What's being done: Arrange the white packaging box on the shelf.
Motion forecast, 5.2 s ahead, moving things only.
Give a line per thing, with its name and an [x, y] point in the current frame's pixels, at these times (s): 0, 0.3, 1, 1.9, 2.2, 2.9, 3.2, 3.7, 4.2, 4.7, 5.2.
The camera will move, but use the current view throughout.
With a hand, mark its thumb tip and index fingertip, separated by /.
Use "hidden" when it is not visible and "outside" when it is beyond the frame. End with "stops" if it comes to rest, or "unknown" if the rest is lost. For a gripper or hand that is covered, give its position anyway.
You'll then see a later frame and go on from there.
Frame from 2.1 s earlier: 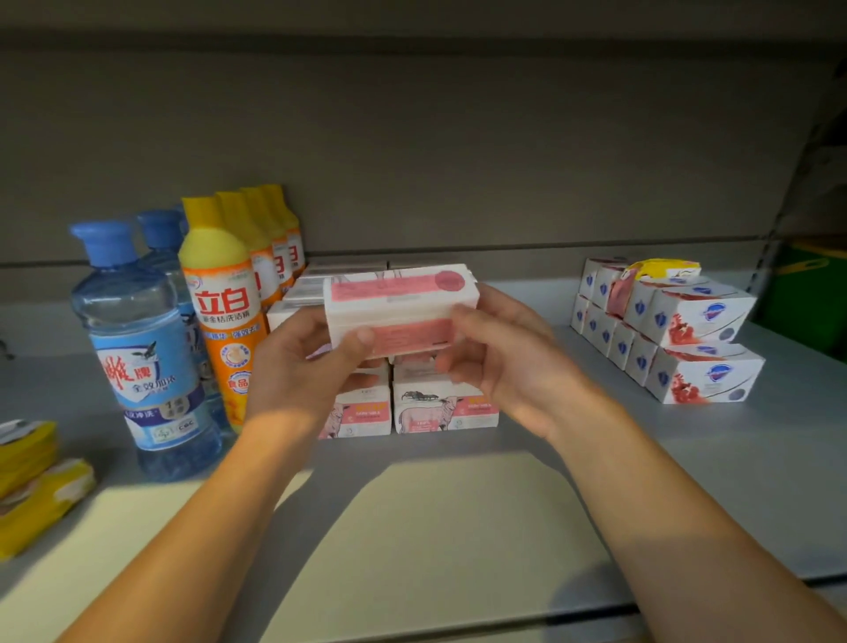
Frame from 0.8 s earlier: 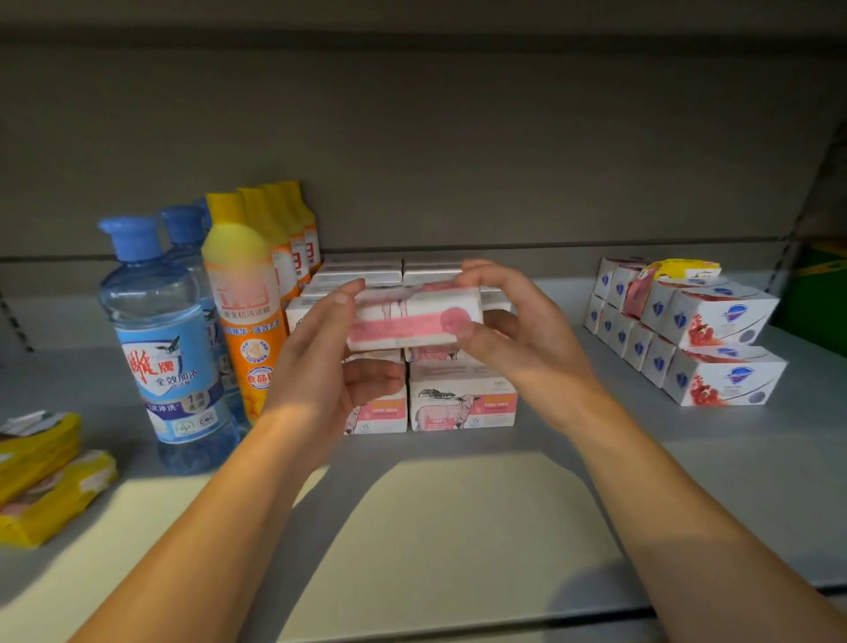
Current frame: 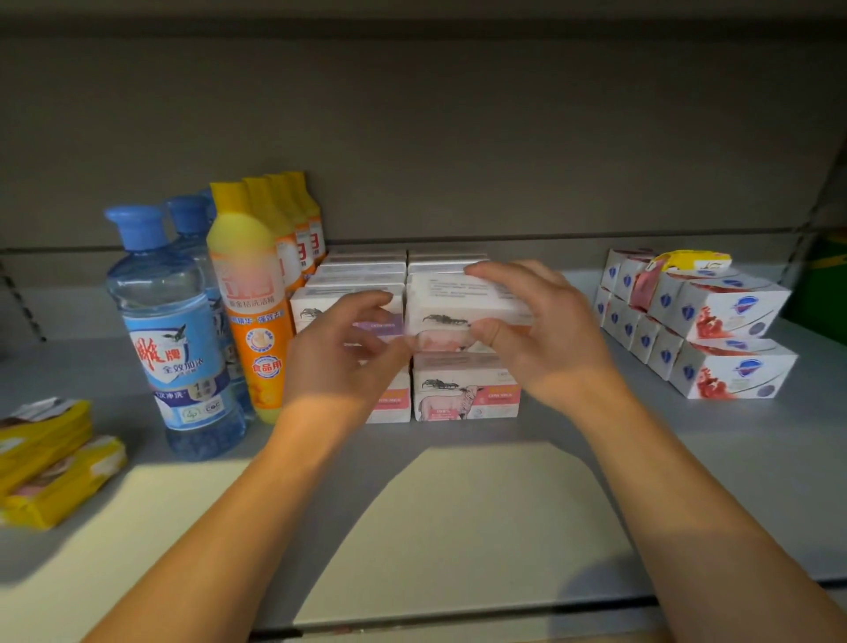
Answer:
white and pink goat soap box: [466, 314] [465, 332] stops
white pomegranate soap box: [735, 371] [735, 371] [735, 371] [735, 371] [735, 371] [719, 370] [725, 384] [670, 417] [641, 393] [650, 383] [651, 384]
left hand: [409, 336]/[398, 297] [401, 382]/[396, 351] [416, 381]/[403, 359] [410, 356]/[401, 360] [473, 378]/[471, 358] [637, 456]/[618, 412] [637, 461]/[623, 413] [626, 407]/[624, 389] [593, 358]/[600, 369] [603, 371]/[587, 386] [603, 372]/[590, 375]
right hand: [471, 323]/[465, 271] [473, 331]/[468, 286] [467, 331]/[457, 291] [474, 325]/[499, 279] [571, 345]/[586, 307] [727, 383]/[756, 337] [740, 389]/[757, 357] [696, 405]/[686, 387] [672, 413]/[684, 374] [725, 380]/[672, 409] [704, 384]/[680, 404]

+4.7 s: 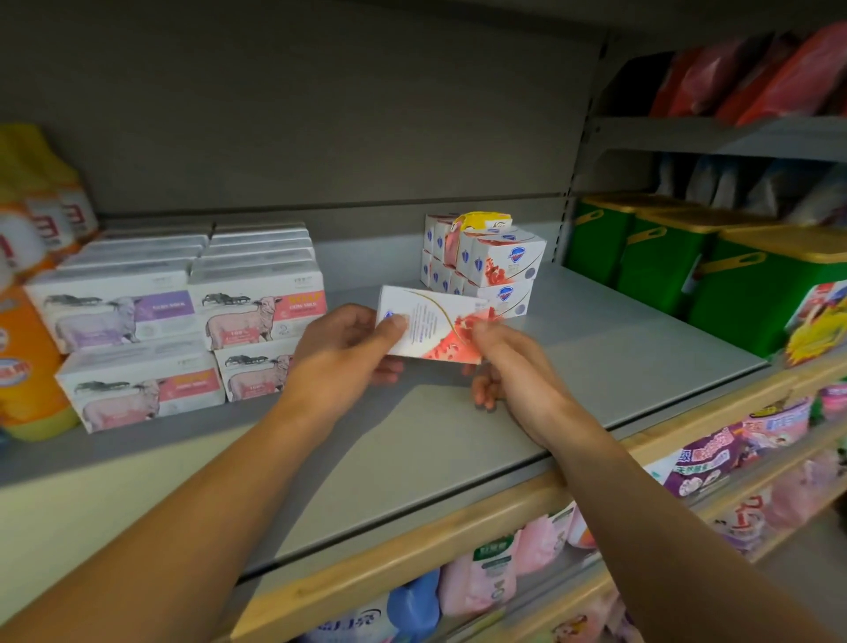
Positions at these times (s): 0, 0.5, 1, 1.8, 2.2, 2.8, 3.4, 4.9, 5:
white pomegranate soap box: [434, 325] [438, 326] [437, 342] [370, 298] [343, 277] [346, 263] stops
white pomegranate soap box: [504, 257] [504, 257] [504, 257] [504, 257] [504, 257] [504, 257] [503, 257] [434, 335] [432, 338]
left hand: [398, 320]/[390, 336] [397, 321]/[391, 326] [403, 341]/[392, 303] [373, 423]/[370, 393] [369, 418]/[370, 389] [375, 408]/[371, 382] [419, 361]/[420, 347] [392, 330]/[392, 349] [398, 331]/[396, 331]
right hand: [478, 312]/[453, 344] [472, 319]/[459, 339] [451, 361]/[462, 300] [387, 295]/[377, 270] [359, 274]/[349, 252] [385, 271]/[380, 245] [513, 271]/[515, 232] [458, 310]/[438, 335] [454, 329]/[440, 316]

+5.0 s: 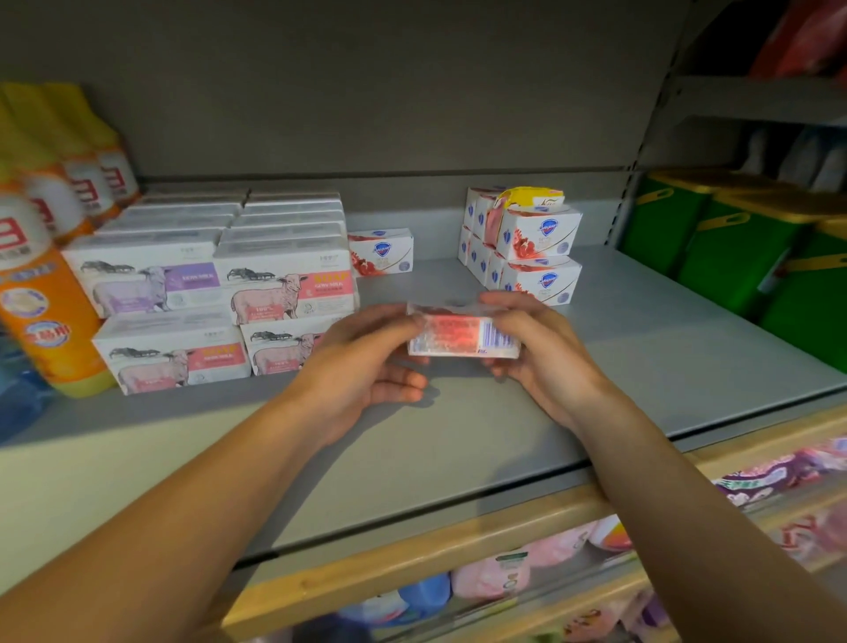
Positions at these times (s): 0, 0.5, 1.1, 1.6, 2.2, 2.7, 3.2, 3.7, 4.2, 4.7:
white pomegranate soap box: [462, 331] [445, 329] [392, 279] [379, 260] [379, 253] stops
white pomegranate soap box: [540, 280] [540, 280] [540, 280] [540, 280] [540, 280] [533, 286] [432, 336] [383, 327] [411, 338] [403, 331]
left hand: [425, 320]/[425, 318] [407, 336]/[412, 311] [417, 409]/[409, 385] [417, 407]/[417, 372] [418, 393]/[413, 372] [410, 385]/[406, 362] [401, 342]/[393, 316] [349, 304]/[363, 314] [379, 341]/[383, 331] [364, 314]/[358, 296]
right hand: [488, 321]/[474, 304] [468, 350]/[453, 294] [422, 288]/[408, 250] [408, 268]/[394, 232] [503, 280]/[500, 257] [546, 295]/[554, 256] [436, 337]/[428, 301] [403, 368]/[408, 289] [463, 287]/[424, 356] [450, 330]/[434, 283]

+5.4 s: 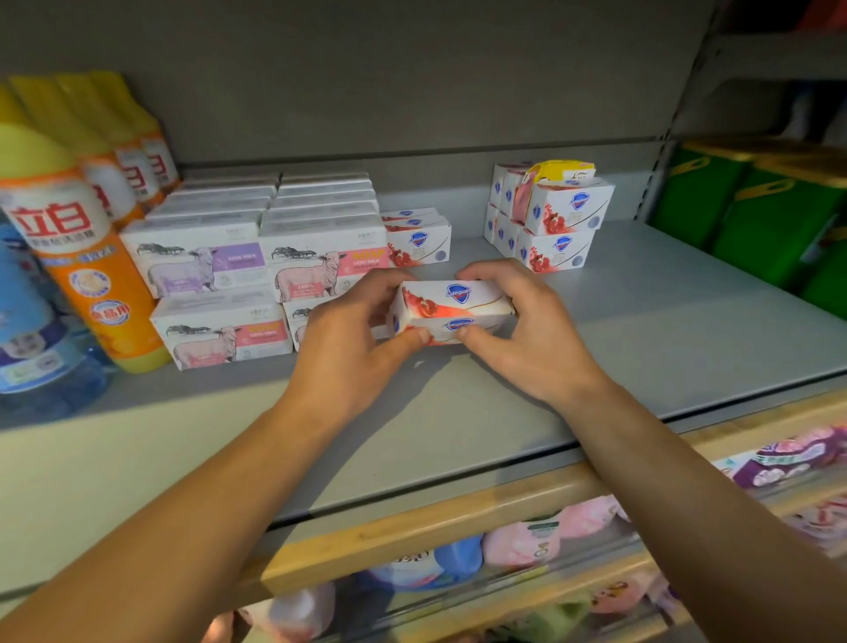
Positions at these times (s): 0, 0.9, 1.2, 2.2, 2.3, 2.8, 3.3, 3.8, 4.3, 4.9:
white pomegranate soap box: [450, 309] [423, 255] [415, 249] [434, 235] stops
white pomegranate soap box: [570, 207] [570, 207] [570, 207] [561, 209] [562, 208] [488, 288] [442, 316] [448, 311] [450, 312] [474, 290]
left hand: [429, 333]/[421, 276] [453, 390]/[449, 359] [454, 386]/[454, 357] [456, 364]/[450, 335] [456, 363]/[448, 333] [435, 312]/[418, 275] [396, 293]/[408, 301] [412, 303]/[407, 337] [413, 303]/[403, 327] [449, 335]/[444, 266]
right hand: [464, 331]/[457, 278] [442, 259]/[435, 227] [432, 251]/[427, 219] [559, 227]/[592, 182] [559, 225]/[592, 184] [491, 290]/[504, 250] [467, 343]/[469, 280] [505, 286]/[481, 337] [494, 293]/[476, 306] [515, 269]/[506, 238]

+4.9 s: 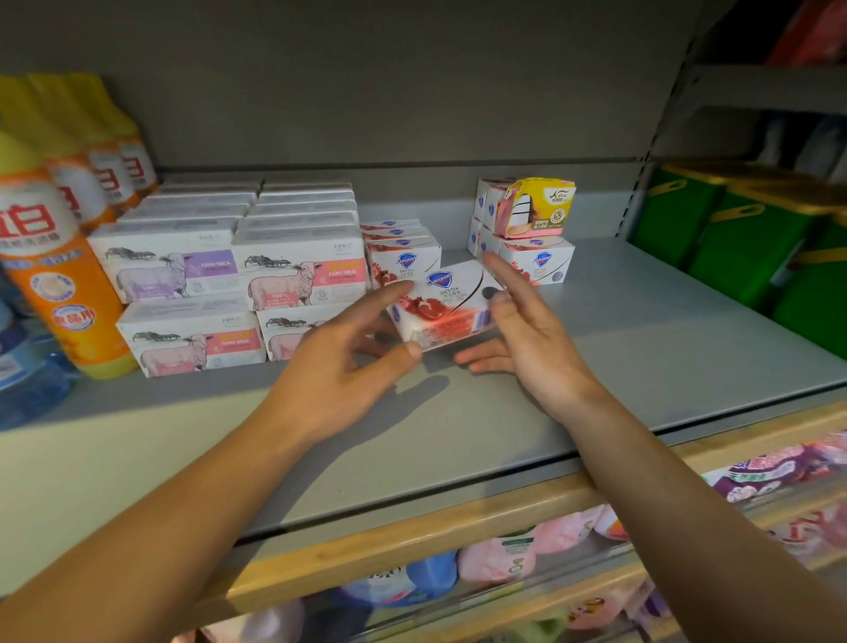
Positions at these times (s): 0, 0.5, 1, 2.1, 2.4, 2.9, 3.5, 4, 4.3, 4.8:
white pomegranate soap box: [445, 305] [438, 337] [425, 295] [403, 259] stops
white pomegranate soap box: [535, 260] [535, 260] [535, 260] [535, 260] [529, 263] [533, 272] [433, 339] [444, 335] [418, 316] [415, 314]
left hand: [420, 350]/[418, 280] [401, 354]/[399, 305] [414, 394]/[411, 364] [419, 385]/[413, 359] [420, 378]/[407, 362] [420, 378]/[411, 355] [396, 341]/[394, 314] [416, 380]/[403, 286] [385, 310]/[381, 336] [384, 315]/[388, 322]
right hand: [490, 284]/[481, 253] [450, 353]/[448, 289] [448, 298]/[443, 258] [470, 261]/[480, 231] [523, 282]/[543, 242] [540, 285]/[552, 251] [430, 329]/[429, 301] [464, 308]/[450, 298] [473, 294]/[451, 293] [469, 295]/[449, 299]

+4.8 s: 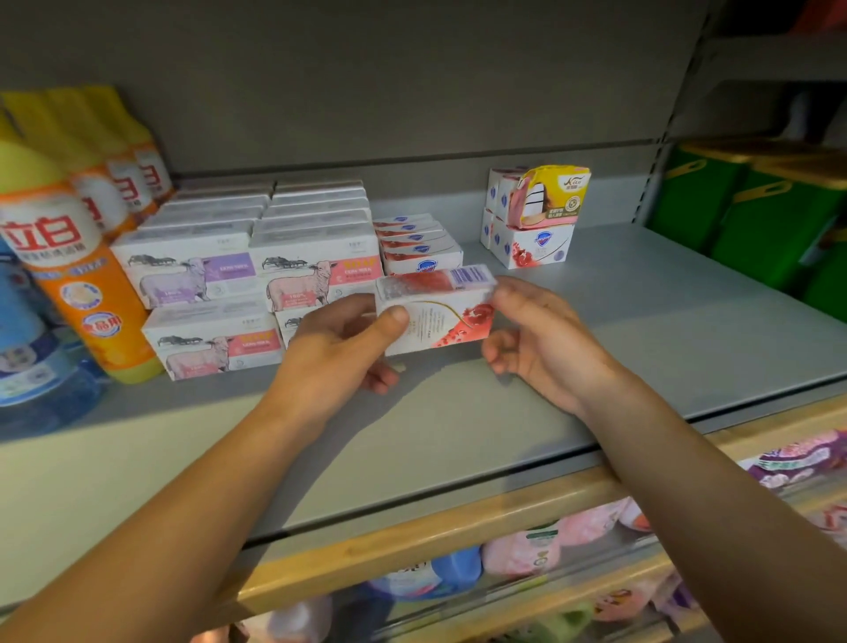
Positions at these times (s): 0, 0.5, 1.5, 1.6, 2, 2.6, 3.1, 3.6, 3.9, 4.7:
white pomegranate soap box: [435, 309] [438, 336] [428, 288] [428, 285] [429, 278] stops
yellow and pink soap packet: [549, 195] [549, 195] [549, 195] [549, 195] [549, 195] [541, 198] [502, 268] [422, 334] [435, 329] [394, 358]
left hand: [402, 311]/[406, 318] [405, 334]/[400, 287] [442, 402]/[432, 364] [438, 403]/[430, 372] [442, 393]/[433, 368] [439, 359]/[407, 368] [433, 337]/[432, 310] [395, 318]/[402, 324] [378, 285]/[404, 325] [363, 356]/[378, 344]
right hand: [487, 288]/[467, 293] [472, 345]/[461, 269] [450, 283]/[444, 252] [450, 280]/[442, 250] [446, 273]/[451, 236] [557, 200]/[555, 164] [495, 260]/[494, 233] [439, 377]/[448, 280] [458, 329]/[456, 323] [424, 415]/[410, 330]

